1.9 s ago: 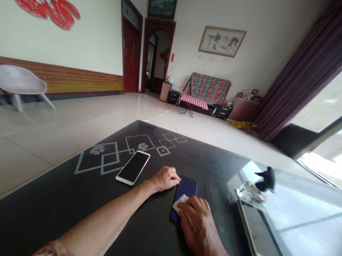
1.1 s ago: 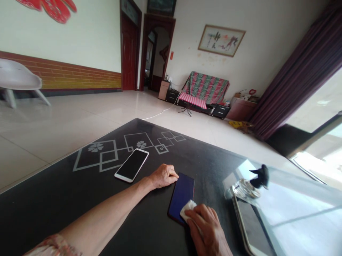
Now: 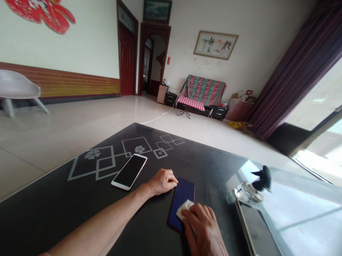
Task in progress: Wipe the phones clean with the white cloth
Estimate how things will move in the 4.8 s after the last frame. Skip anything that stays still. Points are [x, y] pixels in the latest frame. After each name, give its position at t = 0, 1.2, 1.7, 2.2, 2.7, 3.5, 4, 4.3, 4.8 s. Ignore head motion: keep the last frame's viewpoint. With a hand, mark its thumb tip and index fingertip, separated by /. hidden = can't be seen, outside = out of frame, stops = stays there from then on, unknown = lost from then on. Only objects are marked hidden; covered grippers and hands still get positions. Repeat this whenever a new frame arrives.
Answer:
small white cloth: [185, 210] [179, 207] [184, 178] [184, 188] [185, 201] [192, 195] [194, 191] [195, 189] [179, 216]
right hand: [186, 217]/[181, 215] [180, 217]/[176, 217] [185, 181]/[183, 185] unknown

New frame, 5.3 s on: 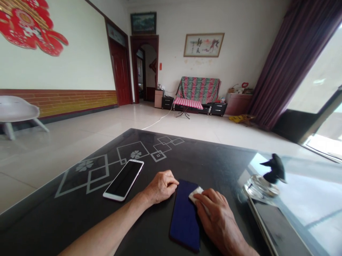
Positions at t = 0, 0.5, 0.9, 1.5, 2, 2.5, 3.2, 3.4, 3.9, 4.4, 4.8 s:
dark blue phone with red edge: [185, 213] [186, 210] [185, 216] [182, 214] [185, 212] [188, 216] [189, 215] [190, 214] [178, 204] [175, 204] [173, 204]
small white cloth: [196, 194] [180, 227] [183, 180] [178, 184] [180, 181] [184, 183] [191, 184] [193, 185] [191, 185] [190, 190] [184, 205]
left hand: [174, 184]/[181, 187] [175, 184]/[181, 187] [174, 184]/[181, 187] [173, 179]/[180, 181] [172, 179]/[179, 180] [196, 237]/[177, 192] [196, 243]/[184, 199] [196, 244]/[186, 200] [160, 223]/[172, 189] [162, 218]/[167, 186] [162, 217]/[169, 187]
right hand: [197, 202]/[193, 199] [186, 232]/[181, 236] [186, 183]/[182, 186] [182, 190]/[178, 192] [183, 182]/[179, 182] [190, 183]/[186, 183] [197, 185]/[193, 183] [199, 186]/[195, 185] [197, 187]/[192, 186] [195, 191]/[190, 192] [187, 214]/[180, 211]

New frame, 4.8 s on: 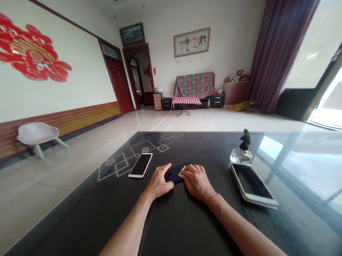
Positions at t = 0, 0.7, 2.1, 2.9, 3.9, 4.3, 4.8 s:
small white cloth: [182, 172] [178, 176] [194, 166] [193, 169] [177, 170] [189, 168] [184, 164]
left hand: [169, 183]/[172, 164] [169, 182]/[171, 165] [168, 182]/[168, 164] [169, 187]/[177, 165] [166, 189]/[168, 163] [168, 190]/[169, 164] [170, 189]/[172, 164]
right hand: [185, 176]/[181, 176] [182, 177]/[178, 178] [196, 169]/[192, 167] [195, 171]/[191, 170] [179, 173]/[176, 172] [191, 170]/[188, 169] [187, 166]/[183, 165]

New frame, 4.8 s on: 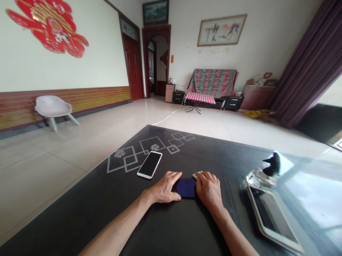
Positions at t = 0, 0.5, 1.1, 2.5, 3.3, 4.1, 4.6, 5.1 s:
dark blue phone with red edge: [190, 188] [197, 184] [200, 182] stops
small white cloth: [197, 175] [204, 174] [195, 174] [185, 174] [185, 172] [197, 179] [192, 176] [215, 178]
left hand: [180, 199]/[184, 173] [181, 191]/[190, 170] [184, 192]/[187, 161] [173, 179]/[187, 162] [174, 179]/[187, 162] [174, 179]/[188, 163] [173, 179]/[188, 163] [185, 191]/[190, 165]
right hand: [200, 178]/[196, 175] [206, 178]/[201, 175] [197, 177]/[192, 176] [187, 177]/[182, 177] [188, 175]/[183, 174] [200, 183]/[195, 181] [194, 179]/[189, 178] [219, 181]/[213, 180]

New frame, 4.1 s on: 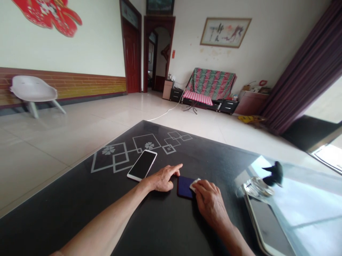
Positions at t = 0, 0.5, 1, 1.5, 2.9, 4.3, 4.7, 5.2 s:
dark blue phone with red edge: [193, 188] [193, 188] [200, 193] [203, 195] [207, 189] [210, 192] [210, 182] [210, 177]
small white cloth: [194, 185] [189, 181] [213, 185] [218, 201] [218, 185] [218, 192] [229, 184] [220, 174]
left hand: [168, 183]/[185, 166] [168, 183]/[185, 166] [180, 198]/[188, 169] [180, 195]/[188, 170] [182, 187]/[186, 172] [202, 204]/[202, 184] [201, 195]/[204, 174] [197, 186]/[204, 168]
right hand: [197, 190]/[191, 187] [191, 185]/[185, 183] [217, 189]/[211, 186] [221, 207]/[213, 201] [222, 191]/[218, 184] [220, 201]/[216, 187] [230, 187]/[227, 178] [225, 178]/[220, 173]

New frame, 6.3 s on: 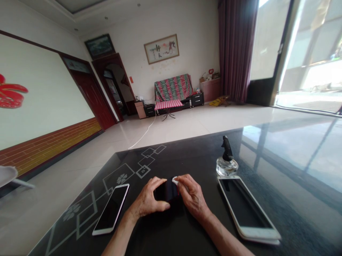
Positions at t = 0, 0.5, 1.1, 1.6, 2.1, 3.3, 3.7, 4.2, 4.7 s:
dark blue phone with red edge: [166, 191] [166, 190] [168, 190] [167, 190] [168, 191] [161, 189] [164, 205] [167, 210] [166, 202]
left hand: [166, 205]/[169, 182] [167, 206]/[170, 181] [168, 206]/[170, 182] [168, 207]/[169, 182] [170, 208]/[170, 182] [166, 194]/[159, 183] [165, 186]/[153, 178] [152, 215]/[176, 193] [161, 220]/[170, 189]

